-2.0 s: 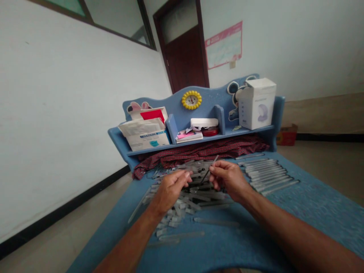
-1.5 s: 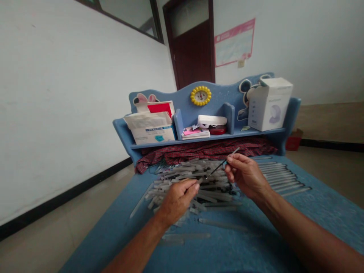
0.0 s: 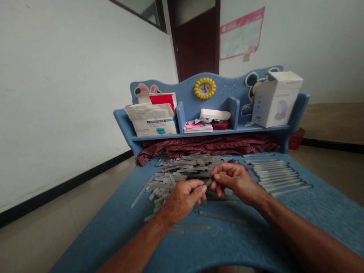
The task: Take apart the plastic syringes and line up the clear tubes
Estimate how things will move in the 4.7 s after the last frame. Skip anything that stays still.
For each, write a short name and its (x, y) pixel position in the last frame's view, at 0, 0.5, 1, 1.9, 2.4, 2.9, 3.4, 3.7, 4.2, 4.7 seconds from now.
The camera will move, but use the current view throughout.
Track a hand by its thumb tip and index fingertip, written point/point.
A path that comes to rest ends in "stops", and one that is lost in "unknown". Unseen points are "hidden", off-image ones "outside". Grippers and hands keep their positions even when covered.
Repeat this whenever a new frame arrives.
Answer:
translucent plastic pen tube: (208, 184) (206, 186) (206, 186) (206, 187) (205, 188) (206, 187) (208, 190) (208, 190) (208, 189) (200, 185)
left hand: (206, 187)/(207, 201) (205, 189)/(203, 205) (204, 191)/(202, 205) (204, 193)/(203, 203) (205, 195)/(206, 199) (205, 193)/(208, 190) (205, 197)/(207, 195) (206, 196)/(206, 198) (206, 197)/(204, 199) (190, 184)/(185, 182)
right hand: (214, 176)/(212, 177) (210, 181)/(211, 185) (209, 186)/(212, 189) (209, 186)/(220, 197) (207, 188)/(219, 198) (207, 181)/(221, 198) (207, 185)/(221, 202) (208, 187)/(222, 204) (207, 190)/(219, 204) (207, 188)/(219, 200)

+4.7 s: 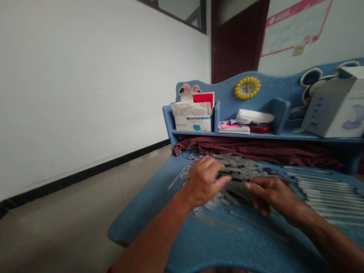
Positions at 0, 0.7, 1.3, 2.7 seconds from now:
translucent plastic pen tube: (234, 180) (229, 188) (230, 187) (230, 180)
right hand: (243, 184)/(254, 200) (238, 192)/(249, 205) (240, 188)/(251, 203) (245, 188)/(251, 203)

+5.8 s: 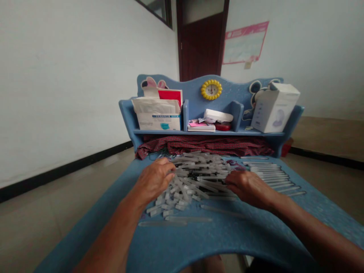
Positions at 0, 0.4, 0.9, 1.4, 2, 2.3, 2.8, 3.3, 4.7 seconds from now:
translucent plastic pen tube: (173, 164) (159, 152) (163, 155) (165, 157) (178, 165) (182, 168) (184, 169) (188, 179) (185, 167)
left hand: (172, 174)/(175, 174) (162, 156)/(160, 153) (163, 159)/(164, 156) (165, 161)/(166, 159) (176, 168)/(180, 165) (180, 172)/(184, 169) (182, 173)/(186, 171) (184, 183)/(190, 183) (189, 172)/(188, 166)
right hand: (230, 185)/(232, 190) (222, 180)/(223, 184) (202, 170)/(204, 171) (205, 169)/(206, 173) (227, 165)/(228, 169) (227, 164)/(229, 169) (227, 165)/(229, 170) (228, 164)/(229, 168) (210, 202)/(213, 208)

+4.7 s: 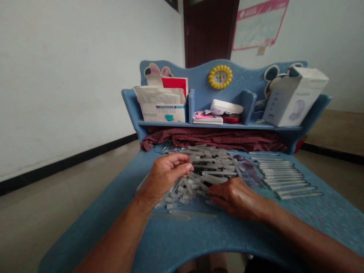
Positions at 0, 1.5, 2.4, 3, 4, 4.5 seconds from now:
translucent plastic pen tube: (189, 161) (183, 159) (183, 161) (192, 165) (201, 171) (203, 174)
left hand: (192, 166)/(191, 160) (182, 164)/(184, 164) (183, 166)/(185, 166) (193, 171)/(195, 169) (202, 179)/(200, 175) (201, 180)/(202, 179)
right hand: (214, 198)/(217, 203) (188, 192)/(189, 190) (190, 191)/(191, 193) (207, 182)/(206, 185) (207, 178)/(209, 179) (211, 175)/(213, 172)

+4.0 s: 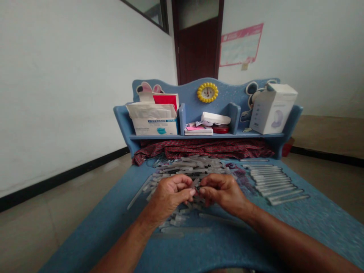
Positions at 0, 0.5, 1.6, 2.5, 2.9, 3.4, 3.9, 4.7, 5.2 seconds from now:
translucent plastic pen tube: (194, 184) (196, 187) (197, 188) (198, 190) (198, 191) (199, 191) (199, 193) (199, 192) (198, 177)
left hand: (195, 192)/(193, 187) (194, 194)/(196, 192) (195, 197)/(198, 197) (194, 200)/(199, 200) (195, 201)/(198, 202) (195, 201)/(198, 201) (196, 202)/(199, 200) (196, 197)/(199, 197) (186, 184)/(185, 177)
right hand: (200, 191)/(202, 191) (203, 187)/(206, 184) (203, 194)/(205, 191) (202, 194)/(205, 196) (201, 197)/(208, 200) (202, 192)/(212, 202) (200, 195)/(214, 204) (199, 190)/(210, 206) (210, 175)/(216, 187)

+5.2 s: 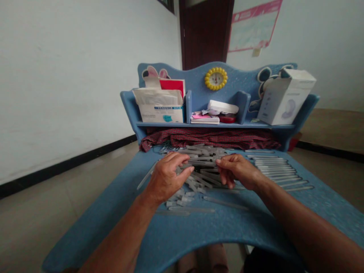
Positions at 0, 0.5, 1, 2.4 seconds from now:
translucent plastic pen tube: (203, 162) (218, 169) (236, 191) (219, 179)
left hand: (191, 168)/(191, 161) (197, 190)/(198, 190) (200, 192)/(199, 191) (195, 168)/(196, 167)
right hand: (215, 161)/(220, 172) (232, 168)/(245, 175) (253, 196)/(269, 210) (234, 189)/(238, 199)

